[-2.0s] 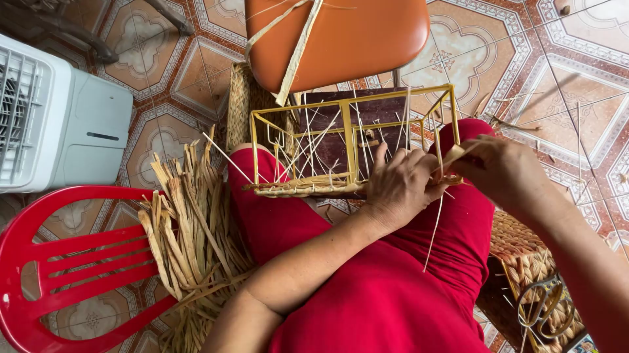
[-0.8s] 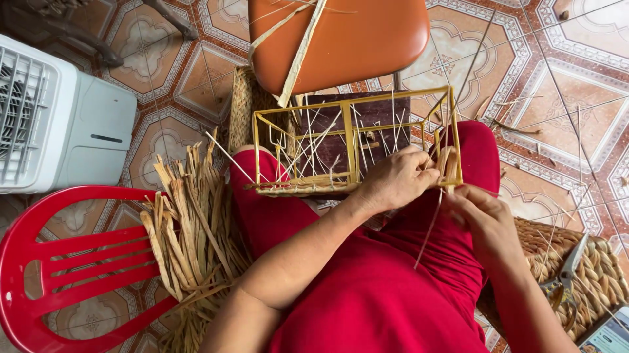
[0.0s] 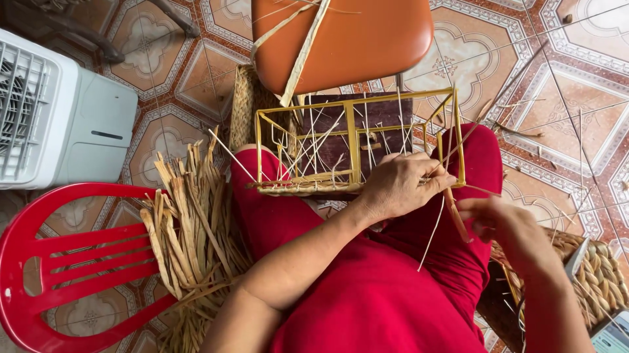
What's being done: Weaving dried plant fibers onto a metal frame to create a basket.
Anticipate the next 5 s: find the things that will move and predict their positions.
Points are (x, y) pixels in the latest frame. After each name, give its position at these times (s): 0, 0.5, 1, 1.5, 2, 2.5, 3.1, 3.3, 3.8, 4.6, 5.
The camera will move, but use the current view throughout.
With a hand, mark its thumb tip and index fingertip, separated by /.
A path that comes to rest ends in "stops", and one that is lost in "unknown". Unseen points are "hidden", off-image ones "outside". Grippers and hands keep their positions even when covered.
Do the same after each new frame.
short dried fiber strand: (456, 216) (468, 215) (459, 156) (451, 173) (459, 167) (451, 167) (451, 172) (454, 171) (458, 167) (463, 147) (451, 158)
left hand: (454, 181)/(439, 183) (457, 188)/(452, 180) (462, 178)/(442, 179) (458, 179)/(445, 173) (460, 189)/(443, 176) (459, 186)/(439, 160) (451, 188)/(440, 168) (449, 188)/(436, 180) (452, 179)/(437, 179) (462, 178)/(445, 178) (458, 171)/(446, 175)
right hand: (498, 195)/(471, 203) (475, 196)/(453, 201) (471, 156)/(455, 145) (471, 174)/(455, 170) (478, 157)/(476, 149) (459, 169)/(457, 164) (448, 176)/(452, 181) (455, 178)/(461, 178) (456, 196)/(449, 191) (512, 176)/(496, 184) (478, 168)/(464, 164)

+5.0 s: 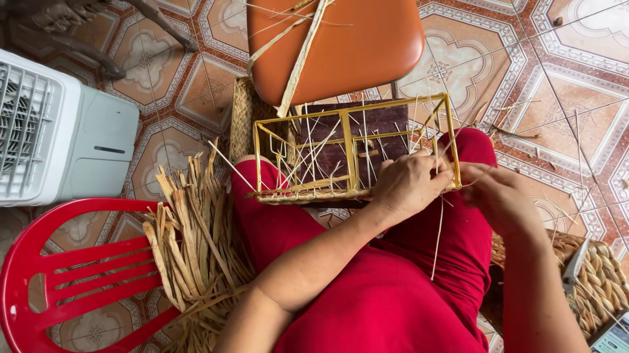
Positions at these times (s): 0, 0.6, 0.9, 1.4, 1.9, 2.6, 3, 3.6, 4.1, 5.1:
yellow metal basket frame with woven side: (354, 150) (353, 153) (351, 154) (351, 167) (352, 175) (351, 175) (348, 176) (342, 182) (329, 176) (318, 168)
short dried fiber strand: (444, 162) (483, 179) hidden hidden hidden hidden hidden hidden hidden hidden
left hand: (451, 174)/(440, 179) (448, 175)/(441, 143) (367, 198)/(360, 186) (361, 175)/(361, 164) (372, 169)/(360, 159) (423, 165)/(399, 123) (418, 163)/(399, 161) (237, 193)/(226, 192) (265, 184)/(267, 173) (249, 191)/(265, 188)
right hand: (472, 171)/(459, 168) (486, 178)/(486, 172) (458, 197)/(471, 181) (438, 162)/(446, 149) (432, 153)/(442, 142) (438, 156)/(442, 143) (434, 159)/(437, 149) (555, 143)/(565, 135) (276, 197)/(263, 172) (368, 169)/(358, 163)

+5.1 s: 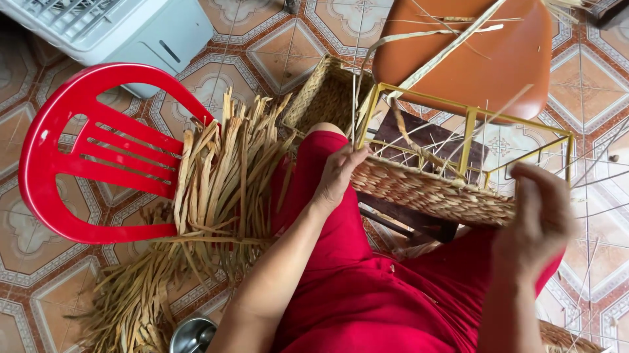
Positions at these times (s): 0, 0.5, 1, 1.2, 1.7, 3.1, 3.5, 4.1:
yellow metal basket frame with woven side: (460, 162) (473, 174) (474, 182) (473, 180) (470, 173) hidden (467, 145) (472, 168)
dried fiber offcut: (423, 154) (423, 154) (433, 177) (424, 157) (329, 129) hidden hidden hidden
long dried fiber strand: hidden hidden hidden hidden hidden (229, 100) (433, 146) hidden
left hand: (362, 150)/(369, 157) (366, 159)/(345, 137) (406, 186)/(391, 181) (393, 170)/(388, 169) (319, 134)/(312, 120) (226, 120)/(231, 122) (380, 164)/(392, 154) (357, 166)/(360, 163)
right hand: (523, 186)/(519, 175) (564, 243)/(540, 232) (565, 248)/(537, 240) (562, 249)/(539, 239) (560, 248)/(531, 239) unknown

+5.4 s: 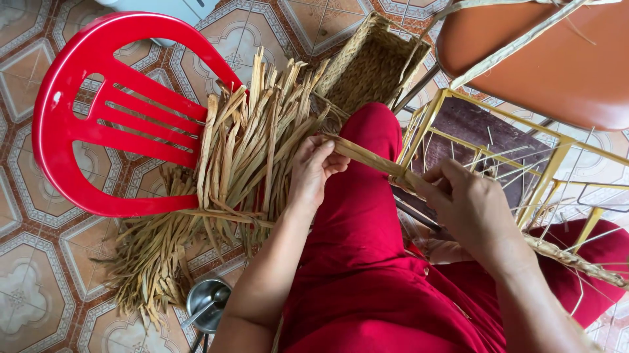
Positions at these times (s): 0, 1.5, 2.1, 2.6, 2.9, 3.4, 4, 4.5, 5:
yellow metal basket frame with woven side: (536, 191) (536, 191) (548, 196) (551, 193) (539, 194) (541, 192) stops
long dried fiber strand: (371, 159) (492, 208) (514, 203) (491, 248) (471, 231) (499, 211) (546, 189) (521, 207) (497, 212)
left hand: (328, 142)/(331, 141) (431, 181)/(429, 172) (431, 177)/(438, 172) (437, 180)/(447, 178) (428, 182)/(437, 174) (443, 195)/(441, 188) (436, 181)/(437, 176) (460, 191)/(469, 185) (440, 176)/(442, 173)
right hand: (421, 190)/(428, 187) (502, 219)/(490, 202) (430, 199)/(433, 186) (476, 221)/(489, 209) (464, 246)/(473, 232) (499, 233)/(502, 211) (514, 191)/(501, 195) (488, 213)/(499, 201) (486, 244)/(476, 214)

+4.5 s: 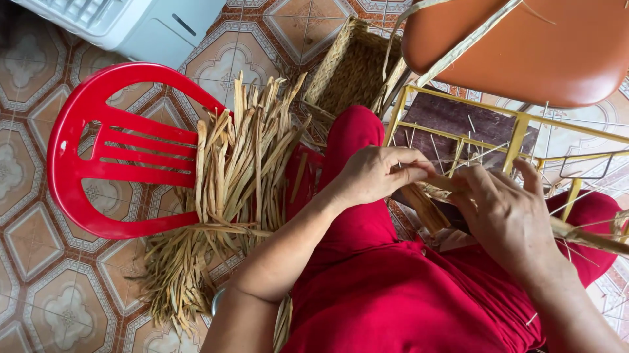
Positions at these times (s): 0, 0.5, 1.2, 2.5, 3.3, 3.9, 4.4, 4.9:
yellow metal basket frame with woven side: (511, 167) (514, 165) (499, 166) (508, 164) (487, 167) (505, 169) (505, 169) (514, 157)
long dried fiber strand: (447, 184) (434, 192) (456, 179) (435, 223) (449, 242) stops
long dried fiber strand with brown end: hidden hidden hidden hidden (250, 164) (331, 146) (488, 211) (449, 178)
left hand: (426, 177)/(433, 170) (406, 164)/(409, 161) (417, 182)/(412, 175) (431, 164)/(437, 167) (260, 162)/(250, 165) (298, 153)/(306, 150) (390, 185)/(393, 176) (435, 168)/(432, 161)
right hand: (457, 195)/(465, 182) (462, 225)/(450, 198) (452, 193)/(450, 171) (447, 192)/(457, 192) (474, 217)/(474, 210) (413, 190)/(416, 151) unknown

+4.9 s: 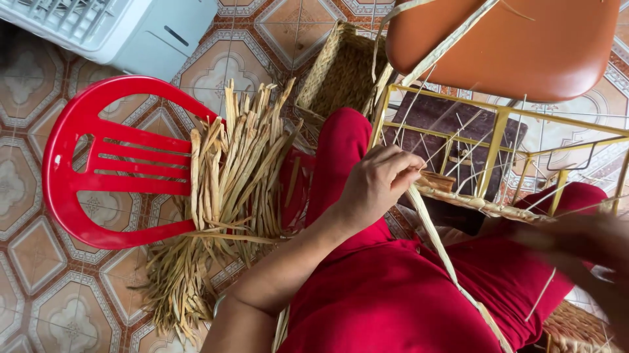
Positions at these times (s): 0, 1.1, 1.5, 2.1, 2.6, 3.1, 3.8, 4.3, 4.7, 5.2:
long dried fiber strand: (432, 235) (416, 209) (457, 191) (481, 196) (501, 200) (500, 192) (489, 217) (481, 210) (520, 221) (468, 207)
long dried fiber strand with brown end: (432, 182) (496, 229) (457, 209) (540, 263) (534, 269) (467, 254) (465, 254) (462, 249) (547, 283) (529, 192)
left hand: (418, 173)/(415, 166) (418, 172)/(410, 166) (427, 204)/(440, 180) (421, 180)/(429, 178) (421, 187)/(421, 180) (417, 194)/(422, 180) (440, 187)/(451, 184) (416, 180)/(406, 170) (441, 170)/(437, 165) (444, 190)/(433, 188)
right hand: (548, 233)/(547, 219) (423, 235)/(432, 227) (463, 196)/(465, 189) (433, 189)/(443, 193) (452, 209)/(450, 194) (442, 182)/(445, 174) (488, 212)/(501, 188) (489, 223)/(502, 210) (444, 218)/(440, 201) (469, 219)/(471, 206)

